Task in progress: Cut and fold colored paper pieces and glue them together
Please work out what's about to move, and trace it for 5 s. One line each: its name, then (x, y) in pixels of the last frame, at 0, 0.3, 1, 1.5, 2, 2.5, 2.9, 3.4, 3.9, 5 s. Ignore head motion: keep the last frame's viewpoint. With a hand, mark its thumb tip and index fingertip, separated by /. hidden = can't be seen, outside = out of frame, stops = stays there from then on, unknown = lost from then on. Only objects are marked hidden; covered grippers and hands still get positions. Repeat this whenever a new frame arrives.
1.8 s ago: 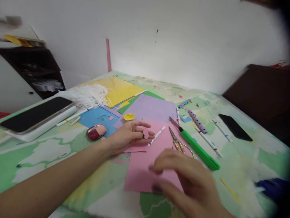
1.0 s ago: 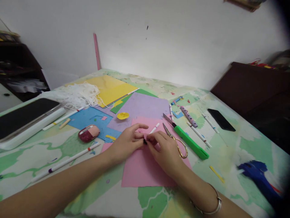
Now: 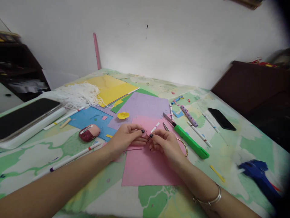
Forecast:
small pink paper petals: (146, 134) (145, 133) (144, 137) (141, 129) (136, 127) (138, 129) (139, 130) (140, 130) (141, 121) (141, 121)
left hand: (147, 132)/(147, 132) (145, 125)/(145, 133) (144, 136)/(143, 136) (138, 133)/(138, 132) (130, 126)/(133, 125) (136, 129)/(137, 123) (136, 131)/(137, 127) (135, 132)/(138, 128) (142, 124)/(142, 124) (142, 122)/(143, 123)
right hand: (151, 137)/(151, 136) (151, 137)/(152, 137) (146, 140)/(148, 139) (147, 127)/(148, 129) (141, 123)/(141, 125) (143, 128)/(142, 128) (144, 128)/(144, 128) (145, 130)/(143, 126) (142, 120)/(147, 117) (144, 121)/(148, 118)

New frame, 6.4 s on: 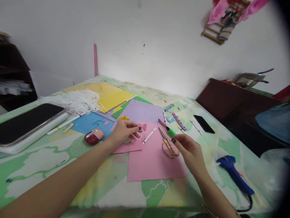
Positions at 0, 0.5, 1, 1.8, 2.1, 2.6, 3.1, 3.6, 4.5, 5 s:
small pink paper petals: (142, 127) (144, 128) (146, 132) (152, 142) (151, 142) (151, 142) (151, 144) (149, 146) stops
left hand: (142, 128)/(142, 129) (144, 130)/(143, 130) (146, 135)/(146, 137) (150, 142)/(151, 143) (150, 142)/(150, 143) (151, 142)/(151, 143) (149, 144)/(151, 145) (149, 147)/(150, 149) (149, 147)/(150, 147) (148, 145)/(148, 146)
right hand: (176, 141)/(175, 139) (235, 174)/(241, 171) (199, 162)/(197, 157) (156, 143)/(155, 143) (155, 144)/(154, 143) (154, 144)/(152, 143) (156, 142)/(154, 145) (153, 144)/(153, 146) (156, 148)/(156, 149) unknown

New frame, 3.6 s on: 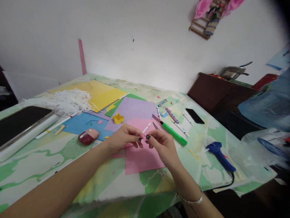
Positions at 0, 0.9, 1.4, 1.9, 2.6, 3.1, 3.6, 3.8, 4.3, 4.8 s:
blue hot glue gun: (219, 154) (219, 154) (219, 154) (219, 154) (222, 148) (200, 163) (175, 163) stops
left hand: (144, 140)/(145, 142) (143, 140)/(145, 140) (143, 138)/(143, 139) (142, 137)/(143, 137) (142, 138)/(142, 138) (142, 136)/(142, 135) (144, 137)/(145, 137) stops

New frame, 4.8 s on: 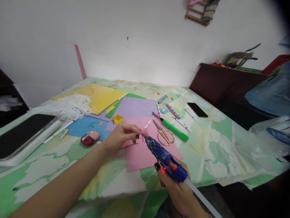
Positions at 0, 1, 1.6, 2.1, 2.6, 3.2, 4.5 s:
blue hot glue gun: (166, 159) (166, 161) (207, 150) (220, 148) stops
left hand: (140, 136)/(142, 135) (141, 136)/(141, 135) (139, 131)/(138, 131) (138, 131)/(136, 131) (140, 131)/(139, 130) (141, 131)/(141, 132) (141, 133)/(140, 133)
right hand: (161, 165)/(166, 175) (160, 166)/(165, 175) (199, 157)/(204, 154) (217, 150)/(222, 153) (141, 134)/(146, 125) (144, 131)/(146, 126) (143, 133)/(145, 127)

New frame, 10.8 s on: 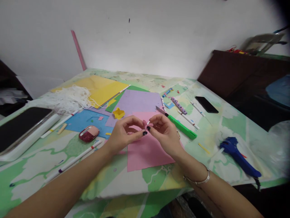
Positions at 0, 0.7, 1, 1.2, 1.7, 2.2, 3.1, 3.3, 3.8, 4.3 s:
small pink paper petals: (145, 125) (144, 126) (144, 127) (144, 127) (145, 126) (144, 125) (138, 120) (137, 118) (146, 106) (149, 107)
purple dotted paper popsicle: (179, 106) (179, 106) (179, 106) (179, 106) (179, 106) (179, 106) (176, 103) (181, 100) (147, 93) (147, 96)
left hand: (147, 131)/(143, 127) (144, 129)/(144, 127) (143, 129)/(144, 128) (142, 129)/(144, 128) (143, 129)/(143, 129) (143, 126)/(139, 123) (139, 121)/(137, 119) (137, 119)/(136, 117) (145, 106)/(141, 106) (145, 109)/(142, 108)
right hand: (149, 127)/(151, 122) (148, 130)/(149, 126) (147, 131)/(148, 126) (147, 131)/(147, 127) (147, 130)/(148, 126) (149, 127)/(150, 121) (180, 106)/(182, 105) (182, 104)/(184, 103) (146, 111)/(151, 107) (140, 117)/(148, 114)

